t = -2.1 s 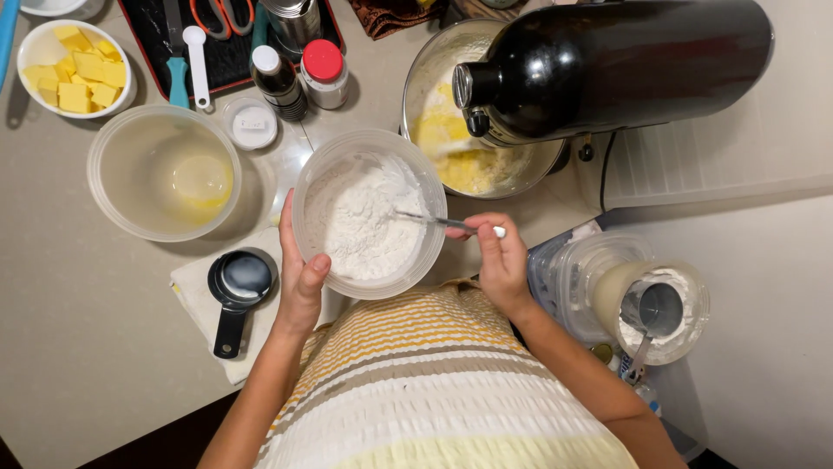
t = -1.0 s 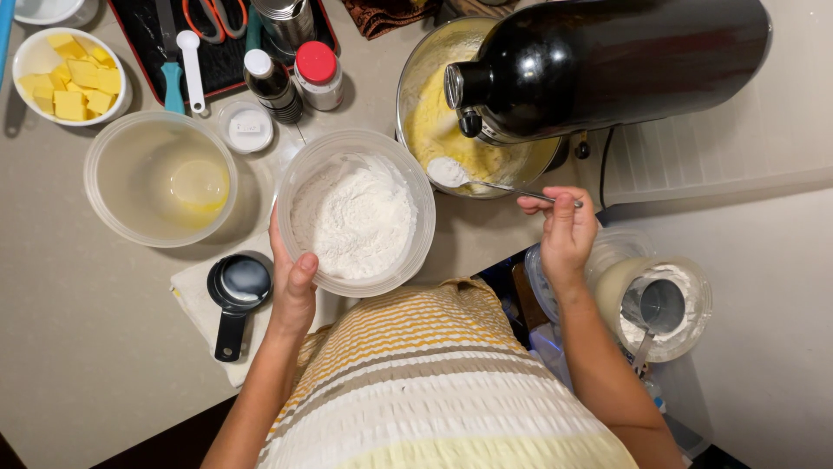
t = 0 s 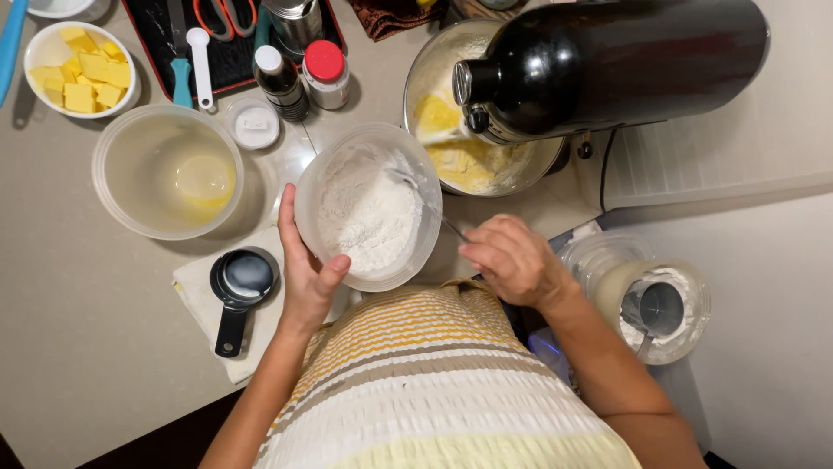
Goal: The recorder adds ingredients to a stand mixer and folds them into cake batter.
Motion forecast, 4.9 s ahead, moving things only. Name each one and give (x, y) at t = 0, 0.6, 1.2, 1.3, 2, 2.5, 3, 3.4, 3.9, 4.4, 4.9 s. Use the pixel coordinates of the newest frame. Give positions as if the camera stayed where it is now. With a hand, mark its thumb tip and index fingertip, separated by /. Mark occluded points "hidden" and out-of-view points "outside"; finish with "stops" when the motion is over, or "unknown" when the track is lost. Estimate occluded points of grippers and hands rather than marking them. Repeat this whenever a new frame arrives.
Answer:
clear plastic flour bowl: (368, 207) (375, 206) (365, 206) (360, 206) (355, 206) (359, 212) (373, 221) (376, 213) (374, 211) (353, 209) (352, 209)
long metal spoon: (440, 218) (460, 214) (518, 186) (513, 187) (506, 191) (426, 198) (419, 196) (410, 232) (462, 203) (519, 187) (490, 205)
left hand: (345, 258)/(290, 186) (334, 253)/(297, 186) (323, 253)/(290, 189) (318, 253)/(288, 189) (312, 254)/(283, 189) (308, 264)/(290, 193) (327, 277)/(292, 184) (339, 265)/(298, 185) (332, 259)/(298, 188) (309, 257)/(283, 191) (312, 257)/(277, 191)
right hand: (471, 258)/(472, 247) (526, 224)/(510, 220) (595, 211)/(577, 203) (584, 209)/(568, 202) (572, 196)/(555, 194) (473, 232)/(470, 217) (457, 242)/(451, 225) (462, 232)/(447, 231) (537, 208)/(516, 205) (591, 205)/(574, 199) (521, 245)/(519, 237)

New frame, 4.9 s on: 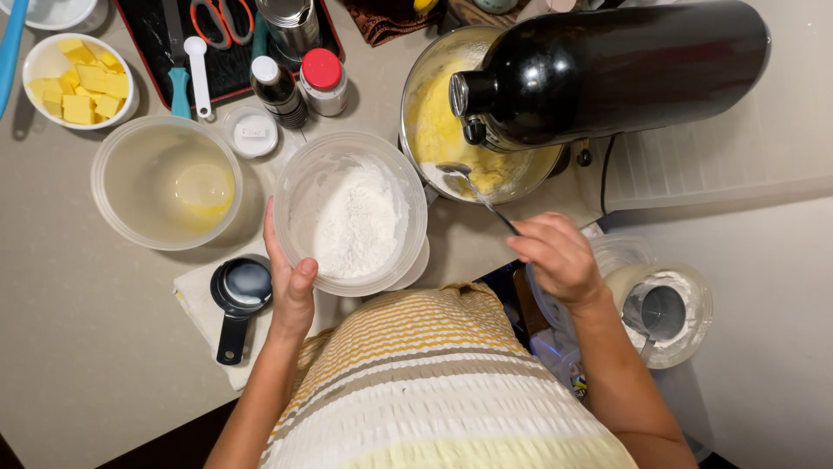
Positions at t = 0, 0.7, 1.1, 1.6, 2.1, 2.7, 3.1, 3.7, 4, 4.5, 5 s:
clear plastic flour bowl: (350, 214) (360, 214) (370, 214) (357, 213) (350, 212) (360, 219) (355, 215) (365, 213) (357, 214) (349, 214) (349, 214)
long metal spoon: (488, 206) (408, 219) (413, 226) (502, 186) (488, 188) (434, 211) (408, 233) (467, 201) (511, 189) (485, 191) (479, 201)
left hand: (311, 263)/(275, 197) (334, 271)/(281, 194) (337, 268)/(291, 193) (316, 261)/(281, 196) (308, 262)/(277, 196) (337, 273)/(281, 196) (335, 272)/(273, 196) (327, 265)/(288, 197) (318, 263)/(281, 199) stops
right hand: (521, 246)/(518, 237) (465, 232)/(452, 229) (481, 227)/(461, 223) (590, 197)/(566, 193) (540, 206)/(531, 201) (485, 247)/(483, 234) (465, 231)/(449, 231) (547, 205)/(528, 202) (592, 199)/(575, 194) (534, 210)/(527, 204) (535, 246)/(533, 235)

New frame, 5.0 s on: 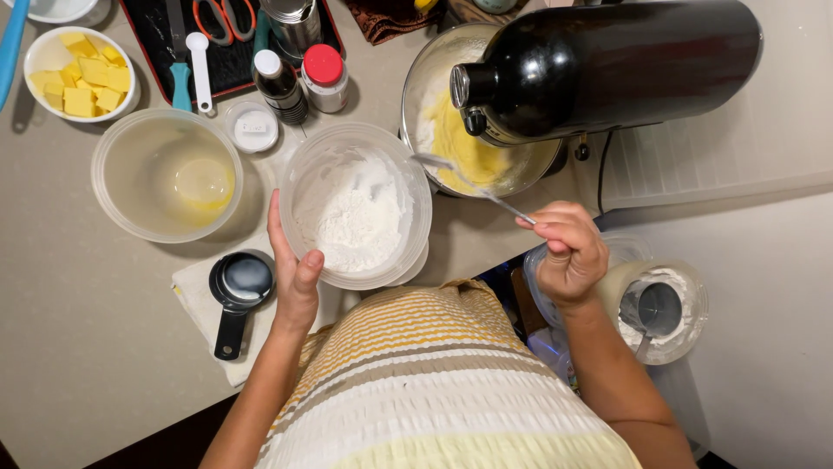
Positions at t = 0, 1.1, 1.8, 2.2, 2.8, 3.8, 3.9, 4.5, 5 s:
clear plastic flour bowl: (354, 206) (359, 203) (355, 199) (336, 198) (343, 200) (352, 195) (355, 195) (328, 195) (328, 196)
long metal spoon: (484, 194) (417, 229) (494, 190) (513, 181) (474, 199) (428, 211) (439, 207) (503, 180) (467, 193)
left hand: (317, 255)/(277, 190) (348, 269)/(273, 191) (320, 253)/(283, 190) (299, 254)/(271, 195) (319, 259)/(258, 194) (328, 258)/(268, 195) (328, 256)/(272, 193) (301, 255)/(255, 196) (304, 257)/(251, 201)
right hand: (540, 238)/(537, 228) (471, 229)/(457, 228) (575, 198)/(558, 196) (582, 195)/(566, 189) (525, 249)/(527, 238) (496, 217)/(481, 215) (512, 212)/(495, 209) (574, 195)/(558, 189) (498, 236)/(499, 231)

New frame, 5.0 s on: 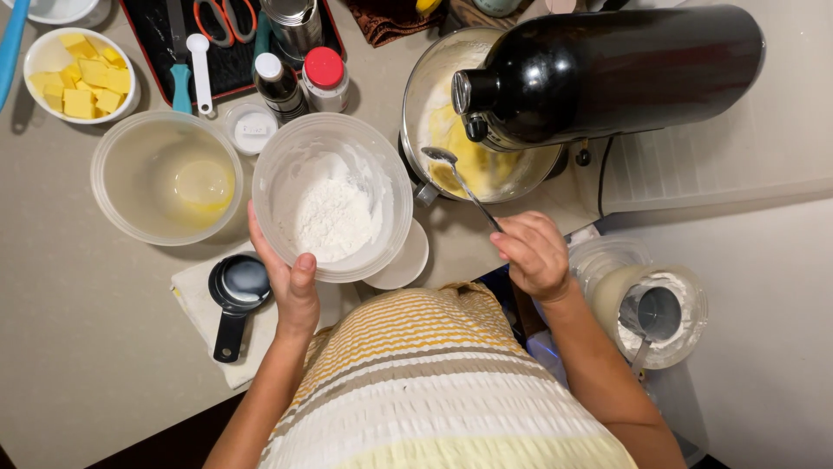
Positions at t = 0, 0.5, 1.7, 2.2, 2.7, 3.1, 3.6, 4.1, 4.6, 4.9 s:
clear plastic flour bowl: (332, 197) (352, 217) (363, 205) (344, 201) (338, 201) (344, 207) (342, 226) (344, 219) (341, 215) (338, 210)
long metal spoon: (471, 194) (385, 207) (443, 212) (519, 185) (470, 193) (442, 214) (384, 211) (381, 229) (370, 232) (391, 201)
left hand: (308, 258)/(254, 202) (310, 288)/(299, 216) (333, 268)/(277, 191) (314, 257)/(267, 197) (308, 258)/(264, 197) (319, 272)/(258, 197) (305, 295)/(253, 201) (313, 293)/(251, 201) (327, 284)/(254, 199) (334, 281)/(250, 201)
right hand: (501, 238)/(502, 233) (421, 250)/(420, 237) (518, 216)/(499, 214) (598, 205)/(578, 198) (501, 226)/(501, 220) (520, 261)/(515, 245) (431, 270)/(424, 251) (427, 264)/(426, 250) (406, 288)/(409, 267) (442, 234)/(437, 224)

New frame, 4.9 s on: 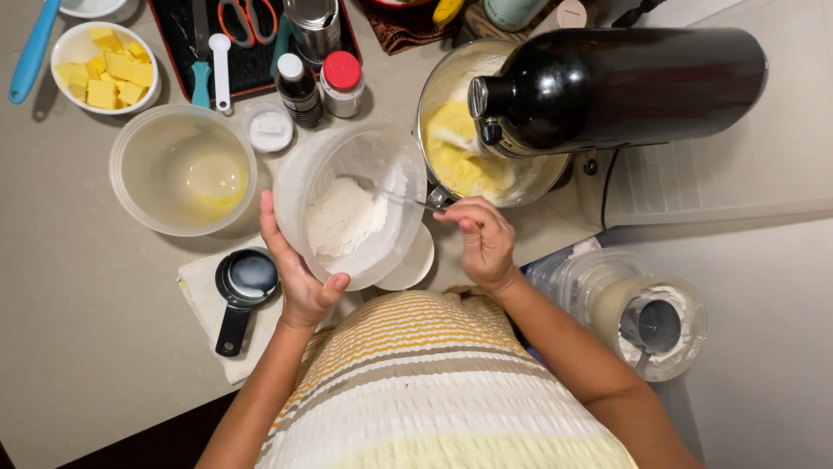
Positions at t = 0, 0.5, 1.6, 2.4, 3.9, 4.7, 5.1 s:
long metal spoon: (404, 199) (424, 207) (515, 189) (420, 193) (516, 191) (505, 206) (438, 239)
left hand: (346, 276)/(265, 195) (346, 262)/(280, 194) (328, 256)/(279, 195) (370, 270)/(273, 199) (332, 257)/(267, 204) (333, 256)/(266, 204) (329, 270)/(267, 215)
right hand: (453, 234)/(448, 224) (493, 208)/(477, 207) (588, 207)/(569, 201) (464, 232)/(462, 220) (582, 211)/(567, 205) (596, 238)/(576, 225) (536, 232)/(502, 233)

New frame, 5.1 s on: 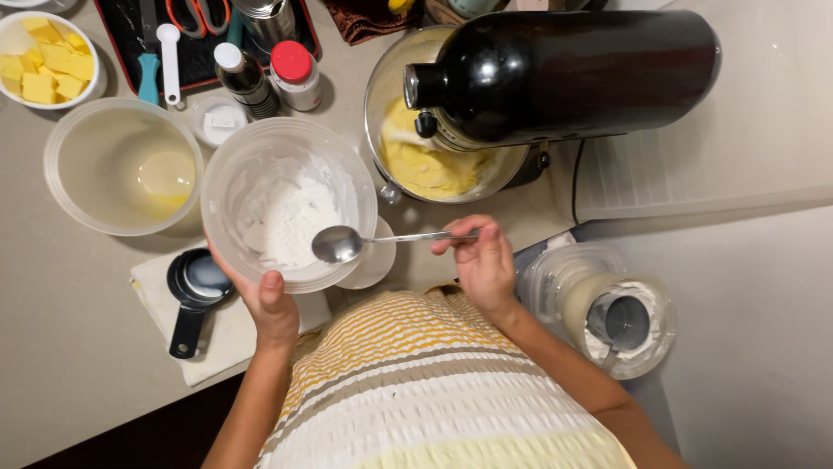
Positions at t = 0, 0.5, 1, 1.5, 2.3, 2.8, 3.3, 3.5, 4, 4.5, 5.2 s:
clear plastic flour bowl: (289, 205) (306, 219) (307, 221) (305, 219) (302, 208) (300, 212) (304, 218) (300, 212) (294, 211) (286, 197) (308, 193)
long metal spoon: (397, 238) (382, 257) (378, 261) (362, 254) (353, 240) (330, 250) (318, 215) (319, 256) (350, 195) (344, 226) (437, 200)
left hand: (274, 276)/(213, 219) (285, 286)/(226, 225) (281, 290)/(228, 224) (277, 288)/(223, 222) (268, 276)/(215, 201) (247, 291)/(202, 181) (269, 295)/(210, 184) (277, 288)/(207, 183) (310, 289)/(202, 194) (279, 278)/(191, 197) (275, 258)/(226, 197)
right hand: (496, 228)/(463, 230) (450, 253)/(429, 257) (435, 264)/(420, 267) (430, 254)/(414, 263) (407, 274)/(394, 254) (378, 298)/(365, 275) (357, 285)/(347, 260) (360, 302)/(349, 280) (381, 250)/(378, 231) (405, 219)/(385, 220) (517, 198)/(489, 199)

